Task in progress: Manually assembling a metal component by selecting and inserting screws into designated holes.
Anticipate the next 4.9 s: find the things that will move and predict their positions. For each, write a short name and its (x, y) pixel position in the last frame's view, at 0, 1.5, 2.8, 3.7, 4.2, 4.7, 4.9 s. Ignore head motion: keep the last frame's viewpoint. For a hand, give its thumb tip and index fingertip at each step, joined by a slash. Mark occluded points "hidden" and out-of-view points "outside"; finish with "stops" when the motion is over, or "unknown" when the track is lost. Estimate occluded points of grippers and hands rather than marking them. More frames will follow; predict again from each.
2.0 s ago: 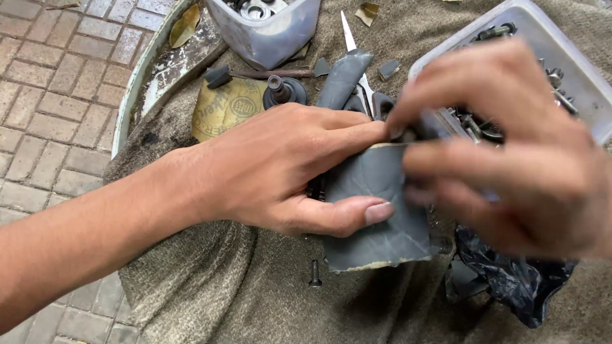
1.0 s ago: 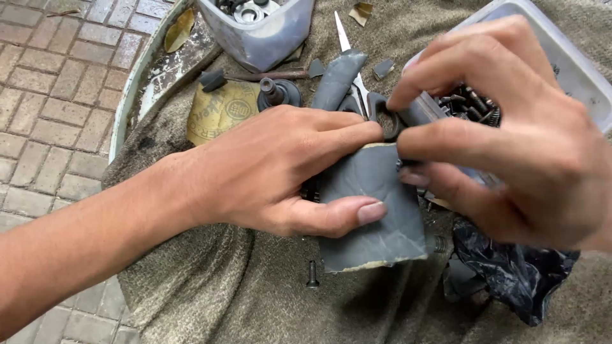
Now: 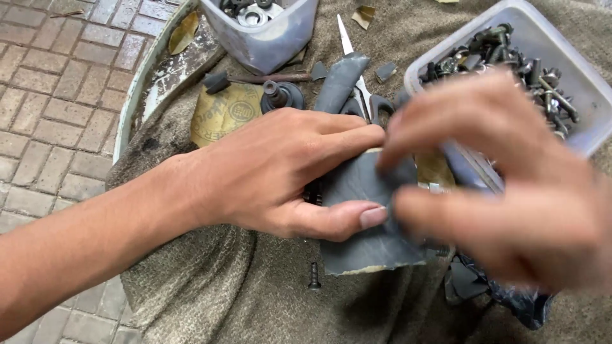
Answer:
short black screw: hidden (409, 169) (411, 224) (406, 201) (405, 196) hidden hidden
right hand: (402, 214)/(394, 179) (405, 189)/(411, 162) (408, 257)/(423, 217) (410, 222)/(411, 175) (412, 207)/(409, 181) (402, 189)/(414, 175) (411, 167)/(420, 157)

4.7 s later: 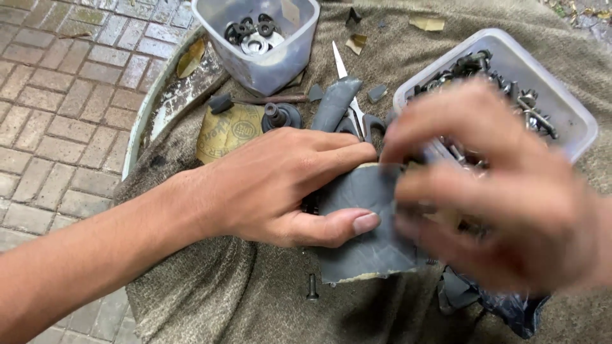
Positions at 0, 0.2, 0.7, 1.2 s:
right hand: (392, 199)/(403, 186) (400, 179)/(408, 170) (404, 263)/(393, 230) (396, 205)/(399, 189)

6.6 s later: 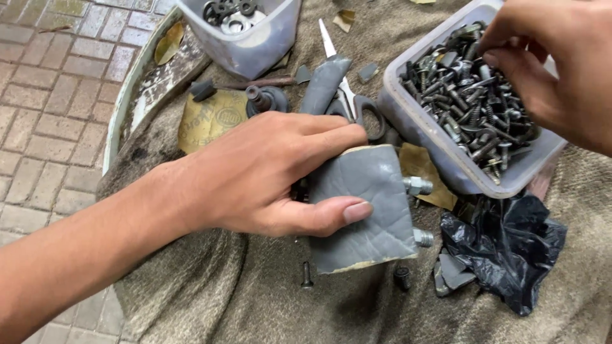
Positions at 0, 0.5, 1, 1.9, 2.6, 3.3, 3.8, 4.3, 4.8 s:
short black screw: hidden (445, 66) (398, 176) (434, 172) (383, 208) hidden hidden hidden hidden
left hand: (362, 214)/(354, 171) (365, 197)/(346, 162) (357, 208)/(337, 178) (354, 208)/(354, 155) (352, 207)/(353, 155) (352, 207)/(339, 169) (353, 207)/(341, 167) (352, 205)/(347, 160) (352, 205)/(338, 169)
right hand: (485, 54)/(484, 58) (460, 79)/(473, 68) (454, 178)/(456, 162) (464, 119)/(460, 179) (409, 225)/(407, 188) (390, 180)/(389, 169) (401, 200)/(384, 173) (415, 206)/(391, 198) (397, 165)/(393, 162)

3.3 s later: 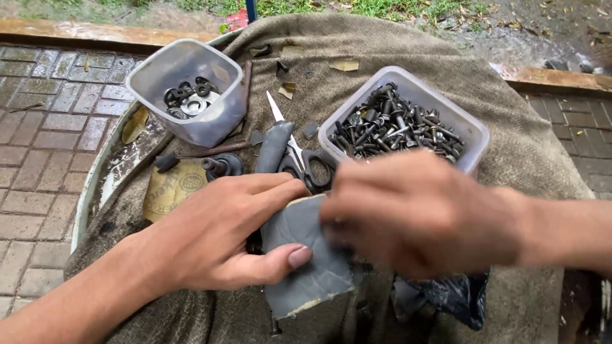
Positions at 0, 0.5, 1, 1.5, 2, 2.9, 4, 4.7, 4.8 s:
left hand: (308, 254)/(298, 219) (308, 254)/(299, 218) (306, 253)/(304, 211) (307, 253)/(297, 219) (307, 251)/(299, 217) (308, 253)/(299, 216) (306, 253)/(308, 210) (308, 250)/(296, 219) (308, 248)/(302, 216)
right hand: (330, 229)/(331, 218) (339, 245)/(327, 223) (345, 250)/(335, 244) (336, 214)/(335, 211) (344, 271)/(329, 253) (348, 259)/(348, 253) (346, 201)/(373, 203) (394, 150)/(420, 153) (431, 150)/(427, 159)

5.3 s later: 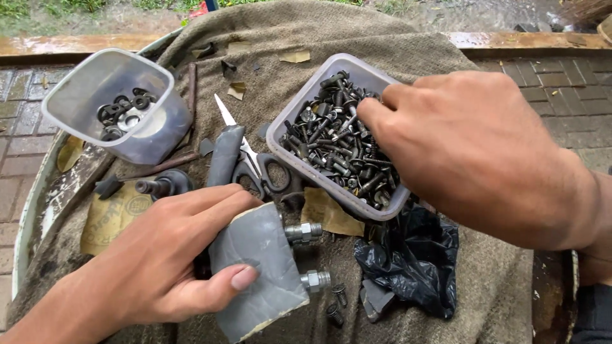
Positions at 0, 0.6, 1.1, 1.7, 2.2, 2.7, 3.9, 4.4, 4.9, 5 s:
right hand: (401, 128)/(398, 128) (410, 130)/(399, 128) (380, 125)/(368, 121) (391, 107)/(373, 113) (379, 127)/(384, 133) (372, 136)/(390, 136) (318, 102)/(336, 99) (329, 146)/(316, 117) (331, 114)/(343, 99) (333, 106)/(349, 85)

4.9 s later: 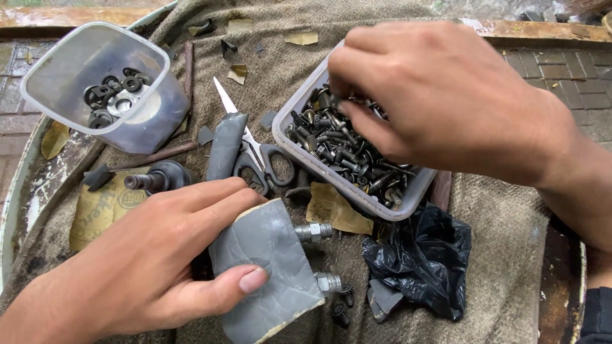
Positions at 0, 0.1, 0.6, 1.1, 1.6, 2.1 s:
black flat-head screw: hidden hidden hidden hidden (315, 139) (308, 157)
right hand: (343, 105)/(356, 89) (345, 96)/(363, 73) (336, 122)/(344, 116) (334, 119)/(339, 112) (323, 132)/(328, 123) (312, 148)/(301, 149)

